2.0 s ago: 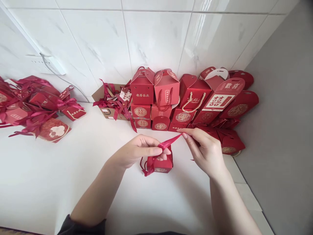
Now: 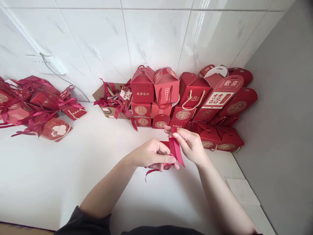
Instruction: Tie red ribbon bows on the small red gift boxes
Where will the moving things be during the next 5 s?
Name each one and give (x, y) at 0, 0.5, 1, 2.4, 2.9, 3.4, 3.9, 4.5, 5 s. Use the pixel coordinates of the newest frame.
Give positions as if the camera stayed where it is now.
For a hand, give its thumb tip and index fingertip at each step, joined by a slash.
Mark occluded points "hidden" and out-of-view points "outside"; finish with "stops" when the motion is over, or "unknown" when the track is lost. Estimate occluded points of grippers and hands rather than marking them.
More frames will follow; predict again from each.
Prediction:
small red gift box: (161, 157) (161, 157) (161, 157) (160, 156) (161, 148) stops
red satin ribbon: (175, 149) (180, 124) (163, 155) (182, 165) (183, 165) (184, 166) (183, 165) (183, 165) (186, 161)
left hand: (177, 162)/(177, 168) (161, 138)/(168, 144) (171, 143)/(173, 149) (152, 161)/(156, 152) (144, 138)/(152, 145) (155, 157)/(155, 152) (156, 159)/(159, 147) (159, 160)/(161, 135) (160, 146)/(165, 147)
right hand: (175, 135)/(170, 140) (216, 143)/(208, 146) (180, 151)/(170, 136) (166, 151)/(160, 139) (177, 141)/(181, 152) (177, 142)/(183, 154) (173, 138)/(179, 154) (170, 140)/(177, 149) (180, 139)/(178, 137)

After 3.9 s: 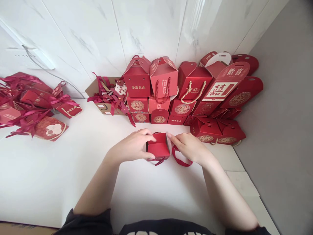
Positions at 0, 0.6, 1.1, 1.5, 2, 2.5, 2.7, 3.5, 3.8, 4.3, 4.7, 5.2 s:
red satin ribbon: (182, 162) (183, 161) (186, 159) (190, 163) (189, 163) (190, 164) (190, 164) (176, 163) (177, 164) stops
left hand: (154, 157)/(157, 144) (157, 158)/(159, 132) (158, 143)/(163, 143) (157, 144)/(162, 144) (158, 146)/(162, 142) (161, 145)/(162, 142) (159, 141)/(160, 143) (146, 139)/(146, 141) (145, 138)/(138, 145) (145, 139)/(138, 145) (148, 135)/(146, 145) (151, 137)/(156, 134)
right hand: (172, 134)/(178, 150) (169, 136)/(176, 145) (178, 135)/(176, 133) (185, 133)/(179, 138) (182, 140)/(178, 146) (182, 140)/(176, 146) (176, 140)/(171, 143) (163, 137)/(159, 140) (160, 140)/(155, 143) (158, 141)/(154, 144) (158, 139)/(152, 141) (158, 137)/(155, 142)

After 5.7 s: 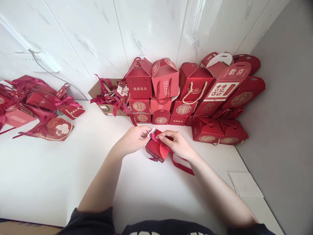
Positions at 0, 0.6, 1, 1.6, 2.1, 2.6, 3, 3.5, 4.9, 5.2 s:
small red gift box: (157, 146) (157, 148) (157, 148) (157, 147) (157, 148) (157, 149) (159, 148) (159, 149) (150, 149) (152, 150)
red satin ribbon: (179, 165) (179, 165) (179, 165) (179, 165) (179, 165) (179, 165) (154, 140) (168, 154) (149, 143) (152, 144)
left hand: (152, 137)/(157, 135) (153, 135)/(155, 137) (152, 136)/(153, 140) (153, 136)/(154, 131) (151, 137)/(155, 134) (152, 137)/(151, 142) (118, 130)/(117, 133) (156, 143)/(158, 134) (130, 135)/(122, 142) (128, 134)/(121, 142)
right hand: (160, 137)/(157, 140) (159, 138)/(156, 140) (159, 138)/(156, 141) (159, 138)/(156, 140) (159, 138)/(154, 136) (157, 142)/(152, 139) (172, 135)/(167, 132) (173, 152)/(182, 157) (167, 142)/(175, 148) (173, 142)/(180, 150)

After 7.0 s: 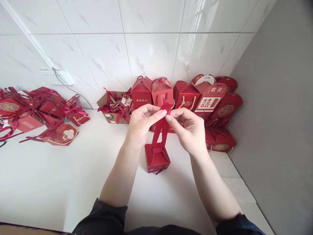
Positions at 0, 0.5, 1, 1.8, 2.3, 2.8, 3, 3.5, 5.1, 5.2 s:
small red gift box: (157, 158) (157, 159) (156, 161) (156, 161) (161, 161) (162, 158) stops
red satin ribbon: (162, 127) (163, 129) (162, 129) (160, 127) (165, 129) (162, 131) (164, 130) (165, 129) (162, 149) (162, 149)
left hand: (165, 111)/(161, 111) (170, 112)/(161, 111) (166, 110)/(161, 117) (165, 111)/(158, 114) (171, 158)/(174, 138) (167, 161)/(165, 149) (167, 162)/(166, 149) (165, 160)/(165, 154) (164, 160)/(161, 160) (164, 160)/(161, 160)
right hand: (168, 117)/(167, 118) (171, 107)/(171, 113) (169, 111)/(167, 116) (173, 108)/(166, 118) (175, 109)/(173, 115) (168, 115)/(167, 120) (169, 114)/(168, 120) (169, 112)/(169, 118) unknown

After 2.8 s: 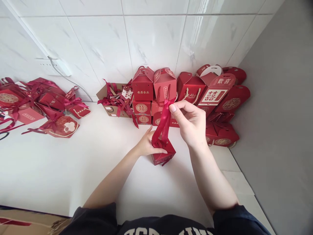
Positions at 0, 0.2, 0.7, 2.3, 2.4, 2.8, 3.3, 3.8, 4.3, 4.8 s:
red satin ribbon: (163, 124) (166, 123) (167, 122) (163, 142) (163, 142) (162, 141) (160, 138) (163, 138) (168, 137) (163, 139)
left hand: (168, 154)/(166, 142) (168, 155)/(167, 142) (166, 153)/(165, 147) (165, 153)/(162, 153) (164, 153)/(162, 153) (163, 152)/(163, 152) (161, 150)/(160, 149) (163, 148)/(164, 148) (162, 143)/(164, 148) (162, 144)/(164, 149)

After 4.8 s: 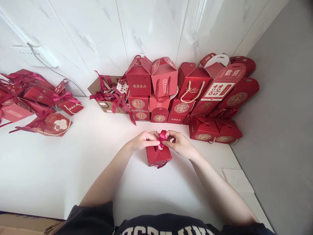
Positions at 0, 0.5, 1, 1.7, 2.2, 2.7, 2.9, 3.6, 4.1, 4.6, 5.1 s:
small red gift box: (158, 153) (158, 153) (160, 153) (159, 155) (157, 158) (155, 157) (155, 157) (156, 155) (156, 158) stops
red satin ribbon: (162, 138) (167, 139) (156, 150) (151, 155) (152, 158) (151, 157) (151, 157) (152, 151) (154, 151) (154, 152) (155, 149)
left hand: (160, 143)/(162, 149) (160, 143)/(162, 149) (160, 146)/(162, 151) (160, 149)/(162, 154) (159, 150)/(155, 155) (160, 149)/(147, 153) (160, 150)/(148, 153) (157, 155)/(153, 158) (154, 156)/(158, 157) (155, 155)/(159, 158) (153, 150)/(148, 156)
right hand: (163, 141)/(164, 141) (175, 131)/(179, 124) (134, 166)/(130, 169) (114, 191)/(108, 193) (165, 154)/(160, 157) (159, 167)/(157, 163) (157, 169)/(154, 159) (147, 172)/(147, 154) (160, 140)/(157, 140) (156, 148)/(162, 147) (159, 148)/(165, 149)

